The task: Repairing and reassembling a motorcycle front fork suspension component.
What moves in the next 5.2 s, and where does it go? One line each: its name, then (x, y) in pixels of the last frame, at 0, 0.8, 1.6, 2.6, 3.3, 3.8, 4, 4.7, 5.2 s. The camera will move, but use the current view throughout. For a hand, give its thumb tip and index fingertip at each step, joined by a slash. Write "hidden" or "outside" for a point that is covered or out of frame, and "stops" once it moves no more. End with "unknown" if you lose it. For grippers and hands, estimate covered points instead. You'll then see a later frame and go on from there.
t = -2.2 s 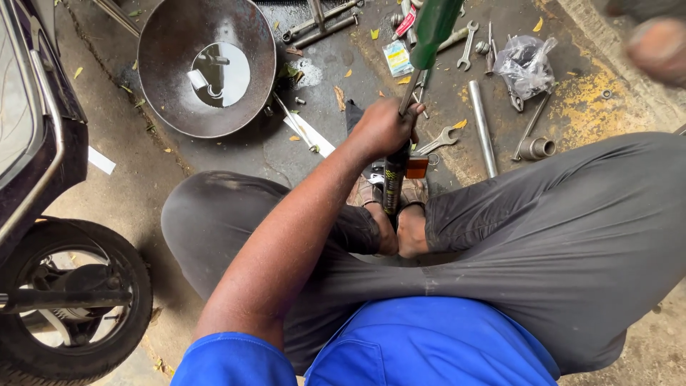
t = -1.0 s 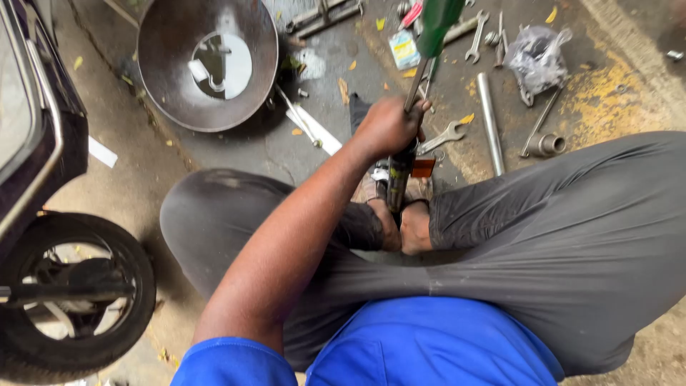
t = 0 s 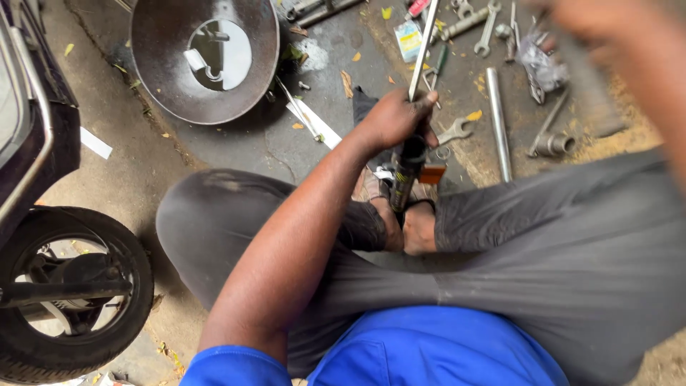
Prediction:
black fork tube with orange reflector: (406, 174) (418, 172) (418, 172) (418, 172) (407, 159) (400, 161) (400, 159) (385, 163) (385, 163)
long screwdriver with bright green handle: (428, 32) (376, 88) (366, 81) (365, 66) (345, 89) stops
small sledge hammer: hidden (469, 80) (456, 74) stops
small screwdriver with dark green handle: (441, 60) (441, 60) (441, 60) (429, 54) (475, 124) (470, 127) (472, 132) (456, 131) (459, 113)
left hand: (437, 92)/(424, 120) (379, 121)/(378, 137) (353, 120)/(343, 118) (366, 70)/(363, 62) (388, 156)/(408, 133) (381, 150)/(401, 131) (383, 147)/(404, 130) (416, 126)/(417, 110) (418, 114)/(428, 96)

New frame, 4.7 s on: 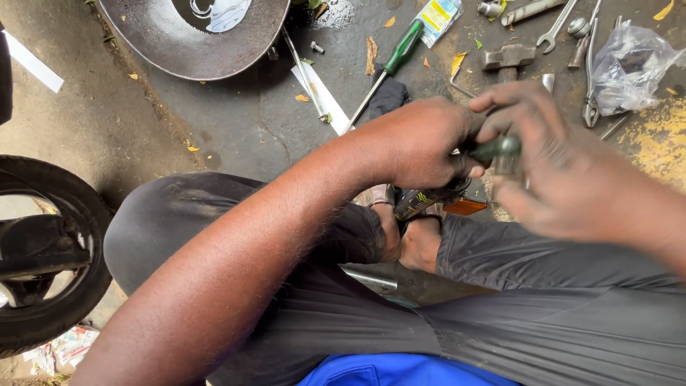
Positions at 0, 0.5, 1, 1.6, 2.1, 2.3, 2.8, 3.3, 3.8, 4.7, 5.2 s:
small sledge hammer: (508, 72) (508, 72) (508, 72) (508, 72) (530, 48) (534, 87) (505, 104) stops
small screwdriver with dark green handle: (491, 149) (496, 132) (497, 145) (496, 150) (495, 140) (492, 133) (494, 132) (490, 119) (484, 114) (481, 106) (486, 106)
large open-ended steel wrench: hidden hidden hidden hidden (506, 87) (639, 93) (527, 155) (534, 151) (519, 151) (519, 124) (614, 137)
left hand: (476, 177)/(480, 154) (482, 163)/(498, 138) (482, 167)/(501, 142) (475, 170)/(497, 151) (476, 166)/(484, 158) (476, 158)/(476, 152) (474, 155)/(491, 138) (499, 150)/(467, 141) (493, 140)/(466, 136) (489, 134)/(462, 140) (489, 135)/(459, 135)
right hand: (498, 170)/(505, 120) (439, 144)/(430, 131) (446, 148)/(444, 140) (426, 140)/(430, 129) (506, 119)/(505, 106) (596, 107)/(583, 81) (533, 209)/(542, 155) (535, 204)/(548, 149) (535, 203)/(539, 149) (553, 192)/(552, 160) (549, 192)/(559, 134)

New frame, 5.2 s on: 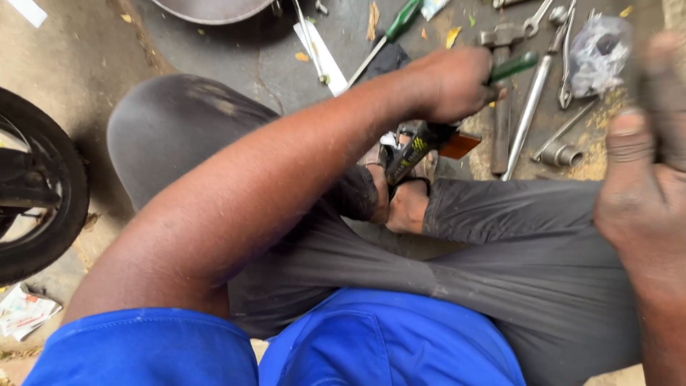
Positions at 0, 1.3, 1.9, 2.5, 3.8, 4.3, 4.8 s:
black fork tube with orange reflector: (416, 149) (416, 149) (416, 149) (416, 149) (447, 135) (444, 137) (432, 140)
small screwdriver with dark green handle: (506, 69) (492, 78) (496, 82) (495, 76) (527, 107) (519, 110) (508, 104)
large open-ended steel wrench: (639, 70) (597, 94) (592, 89) (554, 71) (504, 122) stops
left hand: (505, 96)/(473, 99) (497, 100)/(482, 103) (499, 100)/(479, 103) (498, 100)/(479, 105) (456, 138)/(476, 111) (452, 144)/(470, 122) (470, 123)/(505, 111)
right hand: (573, 125)/(586, 73) (547, 134)/(557, 96) (572, 136)/(582, 80) (554, 124)/(565, 71) (526, 123)/(531, 100) (526, 124)/(525, 105) (510, 125)/(517, 91)

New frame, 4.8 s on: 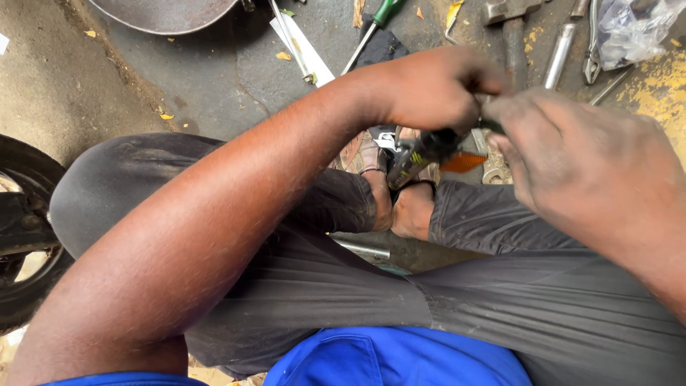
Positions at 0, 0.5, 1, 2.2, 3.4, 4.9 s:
small screwdriver with dark green handle: (491, 122) (512, 78) (504, 77) (520, 73) (507, 76) (512, 68)
large open-ended steel wrench: (485, 147) (485, 147) (485, 147) (622, 73) (551, 121) (550, 68)
left hand: (459, 132)/(500, 112) (504, 117)/(503, 104) (492, 105)/(493, 101) (493, 106)/(498, 106) (481, 102)/(485, 106) (517, 111)/(515, 109)
right hand: (497, 144)/(498, 109) (539, 85)/(578, 36) (498, 116)/(509, 111) (596, 124)/(613, 86) (560, 139)/(583, 71) (541, 42)/(527, 52)

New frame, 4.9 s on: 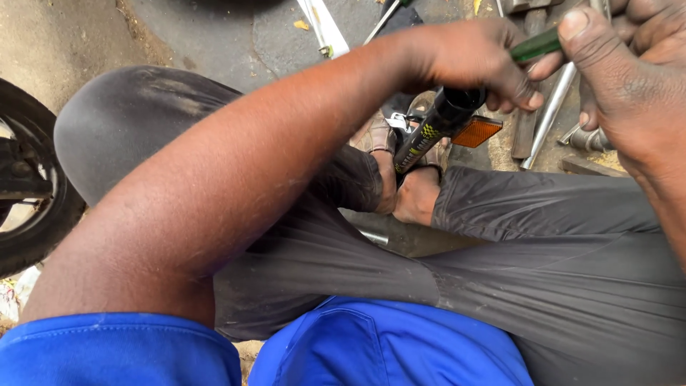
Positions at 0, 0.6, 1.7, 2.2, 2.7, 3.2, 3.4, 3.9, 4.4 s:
small screwdriver with dark green handle: (533, 48) (532, 40) (545, 38) (536, 53) (539, 48) (537, 46) (534, 47) (533, 44) (543, 37)
large open-ended steel wrench: (600, 16) (593, 14) (634, 20) (584, 30) (596, 46) (593, 47) (574, 51) (577, 43) (576, 43)
left hand: (533, 94)/(529, 94) (520, 33)/(529, 62) (525, 51)/(542, 63) (511, 74)/(528, 76) (508, 67)/(523, 76) stops
right hand: (570, 16)/(551, 29) (560, 15)/(552, 23) (630, 54)/(630, 18) (577, 64)/(576, 40) (591, 93)/(610, 21) (594, 88)/(607, 28) (605, 87)/(600, 35) (589, 90)/(596, 35) (602, 85)/(611, 42)

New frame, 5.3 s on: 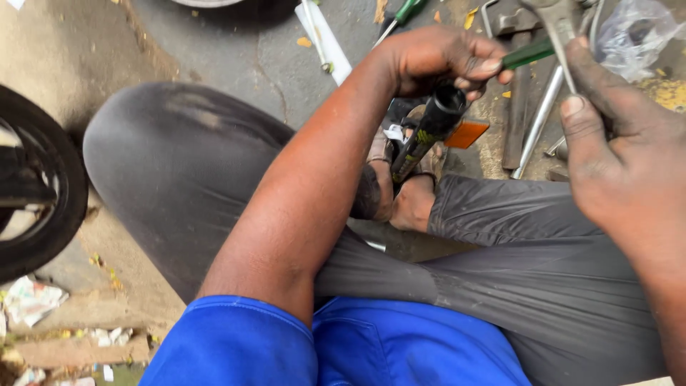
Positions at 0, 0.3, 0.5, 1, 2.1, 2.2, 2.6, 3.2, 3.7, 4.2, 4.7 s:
black fork tube with orange reflector: (428, 132) (428, 132) (428, 132) (428, 132) (454, 130) (456, 132) (461, 142) (465, 142) (465, 132) (481, 116) (490, 119)
small screwdriver with dark green handle: (523, 56) (527, 63) (535, 62) (540, 63) (556, 78) (562, 82) (572, 91) (566, 95) (544, 95) (520, 102) (522, 98)
large open-ended steel wrench: (565, 54) (588, 32) (567, 34) (500, 107) stops
left hand: (502, 78)/(512, 85) (503, 79)/(512, 88) (506, 79)/(516, 88) (512, 78)/(522, 86) (468, 150)/(492, 109) (465, 153)/(493, 113) (464, 168)/(507, 137) (463, 173)/(508, 149) (495, 154)/(495, 119) (522, 139)/(483, 111) (525, 141)/(487, 113)
right hand: (571, 101)/(583, 48) (597, 81)/(628, 24) (564, 70)/(570, 63) (579, 61)/(560, 13) (564, 84)/(564, 75) (571, 87)/(568, 79) (584, 100)/(578, 78) (575, 110)/(568, 99) (554, 109)/(569, 97) (558, 129)/(535, 88) (554, 106)/(524, 85)

